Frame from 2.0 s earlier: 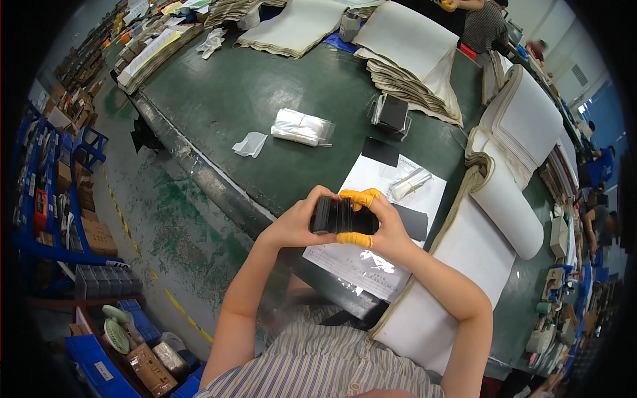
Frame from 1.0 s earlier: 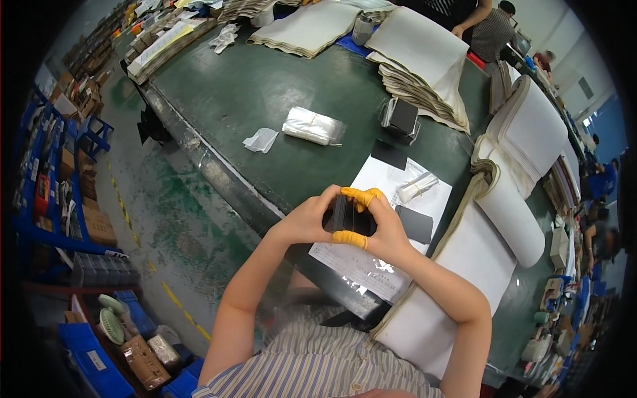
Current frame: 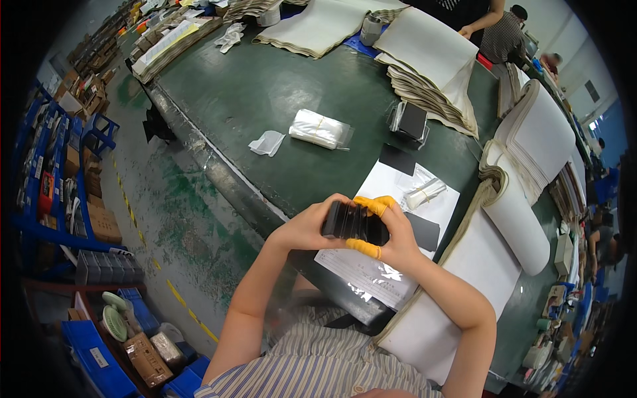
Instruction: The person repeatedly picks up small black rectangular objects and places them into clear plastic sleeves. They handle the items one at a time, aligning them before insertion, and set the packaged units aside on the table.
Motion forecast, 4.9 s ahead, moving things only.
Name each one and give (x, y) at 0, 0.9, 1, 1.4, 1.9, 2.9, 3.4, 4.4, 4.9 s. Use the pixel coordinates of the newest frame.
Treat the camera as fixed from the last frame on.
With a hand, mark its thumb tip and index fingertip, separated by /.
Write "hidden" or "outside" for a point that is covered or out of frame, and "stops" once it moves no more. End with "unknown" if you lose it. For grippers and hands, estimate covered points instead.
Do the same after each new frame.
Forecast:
right hand: (352, 245)/(360, 201) (340, 248)/(352, 199) (342, 248)/(353, 200) (346, 248)/(356, 201) (348, 246)/(357, 201) (337, 251)/(349, 198) (342, 248)/(352, 203) stops

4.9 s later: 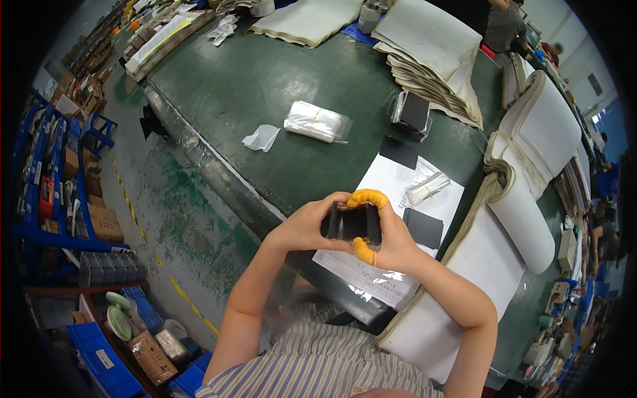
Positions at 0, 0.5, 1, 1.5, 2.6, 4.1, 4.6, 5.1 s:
thick stack of sleeved black cards: (353, 223) (352, 225) (352, 225) (358, 225) (353, 193) (376, 211) (362, 202) (362, 202)
thin stack of sleeved black cards: hidden hidden hidden hidden (323, 161) (305, 156) stops
large white paper sheet: (486, 259) (486, 259) (486, 259) (486, 259) (486, 259) (486, 259) (466, 296) (558, 211)
loose clear plastic sleeves: (382, 273) (382, 273) (382, 273) (382, 273) (382, 273) (382, 273) (388, 257) (422, 237)
left hand: (348, 250)/(354, 199) (349, 255)/(356, 206) (346, 248)/(351, 203) (350, 241)/(346, 207) (322, 186)/(326, 136) (367, 211)/(376, 193) (383, 266)/(384, 241) (410, 237)/(402, 233)
right hand: (346, 248)/(356, 198) (338, 254)/(348, 200) (340, 253)/(349, 194) (340, 254)/(350, 190) (353, 213)/(365, 179) (433, 369)/(444, 354) (430, 368)/(437, 359) (601, 256)/(609, 253)

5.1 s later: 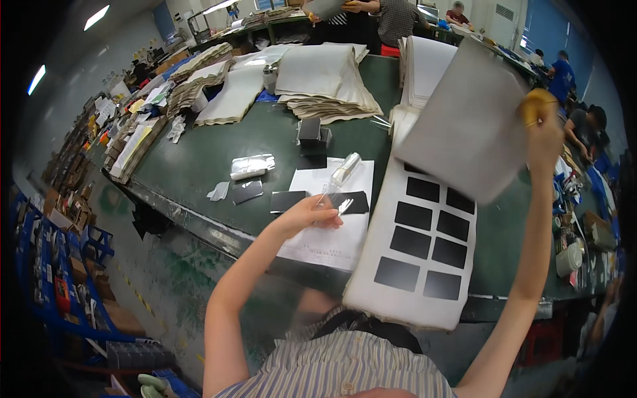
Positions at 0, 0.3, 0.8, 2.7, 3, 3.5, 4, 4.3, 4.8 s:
large white paper sheet: (466, 121) (435, 143) (435, 151) stops
loose clear plastic sleeves: (333, 202) (310, 186) (337, 168) (354, 172) (360, 159) (351, 171) (372, 197) (372, 201) (373, 192)
yellow rubber band: (344, 170) (344, 170) (350, 166) (346, 201) stops
left hand: (336, 212)/(331, 213) (319, 186)/(320, 179) (353, 180)/(342, 168) (346, 161)/(340, 156) (340, 160)/(344, 159) (341, 159)/(362, 159) (344, 164)/(393, 181) (357, 176)/(397, 190) (378, 205)/(393, 194)
right hand: (520, 110)/(527, 99) (392, 174)/(391, 170) (361, 172)/(360, 162) (385, 178)/(383, 169) (382, 174)/(378, 170) (385, 180)/(383, 170) (402, 191)/(398, 187) (399, 196)/(396, 190) (385, 194)/(396, 162)

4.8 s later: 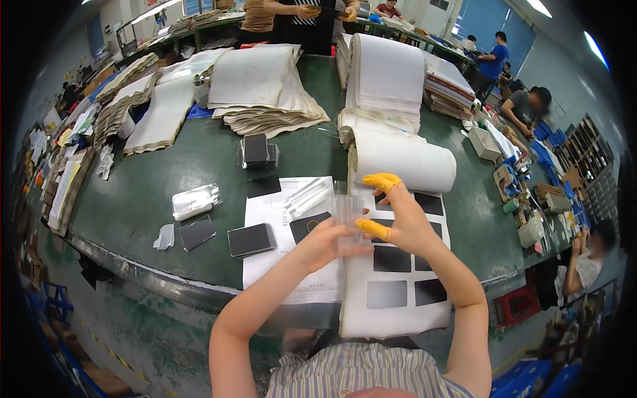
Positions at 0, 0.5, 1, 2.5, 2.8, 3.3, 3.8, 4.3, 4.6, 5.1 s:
loose clear plastic sleeves: (352, 219) (357, 238) (336, 221) (351, 244) (356, 245) (348, 233) (348, 232) (331, 225) (342, 234) (353, 244)
black rectangular card: (391, 259) (391, 259) (391, 259) (419, 233) (401, 239) (387, 247) (372, 253) stops
black rectangular card: (387, 295) (387, 295) (387, 295) (387, 295) (387, 295) (387, 295) (387, 295) (390, 289) (413, 275) (412, 243)
left hand: (355, 230)/(365, 213) (359, 245)/(372, 229) (347, 217)/(355, 211) (372, 262)/(366, 248) (376, 262)/(370, 250) (367, 247)/(363, 236) (366, 243)/(363, 236) (342, 217)/(348, 217) (355, 229)/(358, 227) (372, 258)/(369, 248)
right hand: (364, 218)/(371, 182) (358, 221)/(357, 191) (403, 263)/(403, 237) (434, 244)/(434, 219) (417, 247)/(415, 223) (396, 259)/(397, 228) (401, 319)/(401, 280) (409, 292)/(409, 285) (435, 269)/(425, 269) (433, 243)/(423, 236)

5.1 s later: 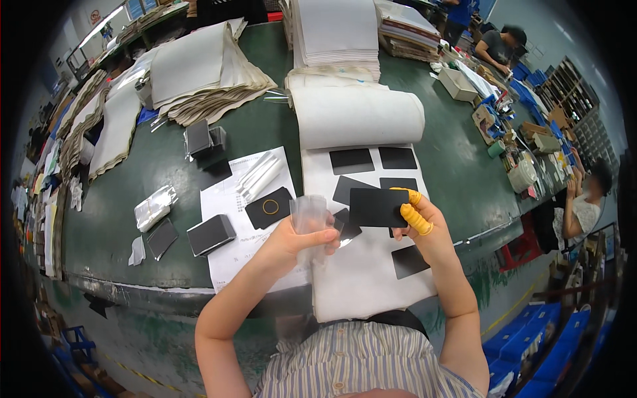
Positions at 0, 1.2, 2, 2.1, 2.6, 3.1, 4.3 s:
loose clear plastic sleeves: (310, 221) (327, 226) (287, 205) (290, 209) (294, 212) (303, 218) (306, 213)
black rectangular card: (379, 208) (333, 251) (330, 246) stops
black rectangular card: (347, 188) (347, 188) (347, 188) (354, 195) (364, 175) (374, 190) (338, 229)
left hand: (333, 235)/(330, 222) (349, 246)/(341, 228) (301, 193)/(305, 200) (305, 195)/(308, 200) (305, 200)/(310, 186) (325, 222)/(322, 214) (328, 222)/(322, 209)
right hand: (405, 205)/(392, 198) (374, 235)/(368, 212) (375, 216)/(382, 187) (374, 213)/(377, 183) (380, 181)/(382, 174) (410, 177)/(388, 187) (354, 232)/(355, 194)

